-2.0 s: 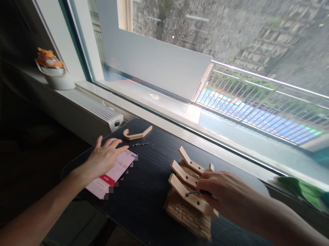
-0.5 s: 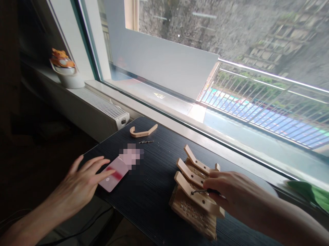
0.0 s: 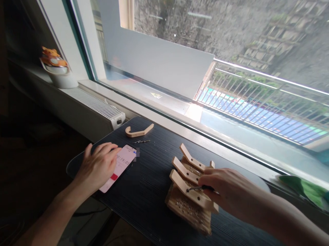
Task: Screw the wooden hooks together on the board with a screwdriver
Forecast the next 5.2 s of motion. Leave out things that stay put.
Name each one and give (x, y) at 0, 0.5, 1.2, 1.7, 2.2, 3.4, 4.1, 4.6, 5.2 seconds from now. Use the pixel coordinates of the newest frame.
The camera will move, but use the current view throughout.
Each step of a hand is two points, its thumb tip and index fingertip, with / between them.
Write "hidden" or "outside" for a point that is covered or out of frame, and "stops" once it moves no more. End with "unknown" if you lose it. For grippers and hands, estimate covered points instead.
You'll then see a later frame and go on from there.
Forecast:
black-handled screwdriver: (202, 187) (203, 188) (203, 192) (204, 193) (205, 193) (206, 190) (207, 192) (205, 190) (207, 192)
left hand: (115, 156)/(123, 151) (187, 189)/(193, 187) (191, 188)/(195, 190) (191, 187)/(194, 190) (190, 187)/(194, 189) (190, 187)/(193, 193) (190, 188)/(194, 192) stops
right hand: (206, 188)/(209, 199) (207, 190)/(208, 197) (207, 195)/(208, 201) (205, 189)/(207, 196) (211, 192)/(212, 199) (210, 189)/(213, 194) (211, 191)/(212, 197) (211, 192)/(213, 197) (213, 193)/(212, 198)

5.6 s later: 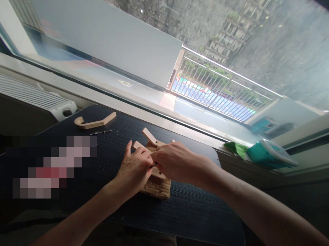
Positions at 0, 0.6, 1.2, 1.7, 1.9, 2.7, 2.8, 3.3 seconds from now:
black-handled screwdriver: (155, 164) (158, 161) (176, 152) (177, 172) stops
right hand: (159, 164)/(161, 169) (160, 162)/(163, 167) (176, 156)/(175, 159) (172, 181)/(171, 168) (171, 179)/(169, 169) stops

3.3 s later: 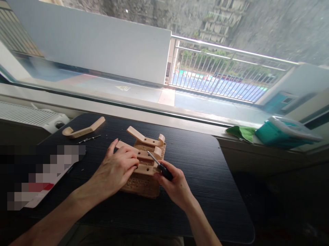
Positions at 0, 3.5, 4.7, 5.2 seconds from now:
black-handled screwdriver: (160, 167) (159, 183) (160, 169) (160, 169)
curved wooden hook: (141, 169) (130, 185) (135, 171) (139, 173)
small metal screw: hidden (110, 168) (129, 161) (135, 172)
left hand: (135, 164)/(138, 169) (103, 168)/(105, 166) (126, 163)/(128, 162) (131, 171)/(136, 172)
right hand: (156, 175)/(153, 166) (158, 192)/(152, 182) (159, 177)/(155, 174) (160, 178)/(157, 175)

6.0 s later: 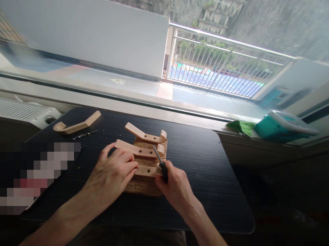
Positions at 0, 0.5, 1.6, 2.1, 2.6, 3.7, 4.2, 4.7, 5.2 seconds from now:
black-handled screwdriver: (162, 165) (163, 163) (161, 152) (160, 153) (159, 154) (158, 161) (160, 161) (176, 164) (163, 169)
curved wooden hook: (141, 170) (140, 168) (137, 167) (137, 168) (137, 168) (135, 168) (138, 167) (138, 167) (136, 167)
left hand: (134, 165)/(137, 170) (133, 164)/(137, 166) (134, 161)/(133, 166) (135, 162)/(133, 166) (135, 162)/(132, 166) (130, 163)/(133, 164) stops
right hand: (162, 175)/(159, 172) (159, 173)/(158, 170) (152, 163)/(154, 165) (153, 163)/(154, 165) (152, 164)/(153, 164) (152, 170)/(154, 167) (153, 174)/(156, 164) (168, 171)/(165, 168) (165, 174)/(161, 166)

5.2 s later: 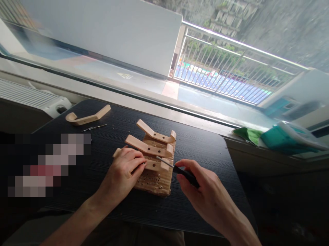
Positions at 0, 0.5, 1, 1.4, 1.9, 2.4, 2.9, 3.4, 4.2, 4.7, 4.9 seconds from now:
black-handled screwdriver: (178, 170) (161, 168) (148, 165) (148, 160) (146, 154) (143, 154) (141, 156) (142, 153) (140, 160) hidden hidden
curved wooden hook: (148, 165) (146, 165) (147, 168) (147, 168) (141, 166) (142, 166) (145, 166) stops
left hand: (144, 161)/(147, 163) (143, 161)/(147, 163) (143, 163)/(146, 167) (143, 162)/(147, 165) (129, 164)/(138, 154) (128, 163)/(133, 156) (138, 162)/(140, 163) (140, 160)/(142, 163) (140, 160)/(143, 161) stops
right hand: (180, 176)/(175, 167) (163, 172)/(156, 171) (155, 168)/(156, 174) (153, 160)/(154, 168) (149, 155)/(152, 164) (147, 156)/(150, 161) (147, 157)/(149, 163) (146, 155)/(147, 156) (142, 155)/(142, 161) (144, 155)/(144, 159) (142, 155)/(145, 165)

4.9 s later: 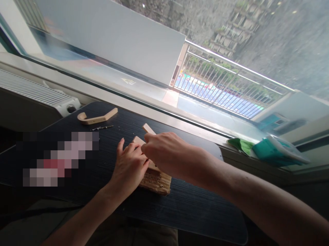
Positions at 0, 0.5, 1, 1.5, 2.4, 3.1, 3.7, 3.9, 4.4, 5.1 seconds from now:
right hand: (153, 152)/(154, 161) (154, 153)/(155, 160) (153, 153)/(154, 157) (154, 154)/(153, 159) (157, 153)/(154, 155) (156, 152)/(155, 156) (153, 153)/(153, 157) (154, 153)/(155, 160) (152, 152)/(153, 155) (153, 151)/(151, 153)

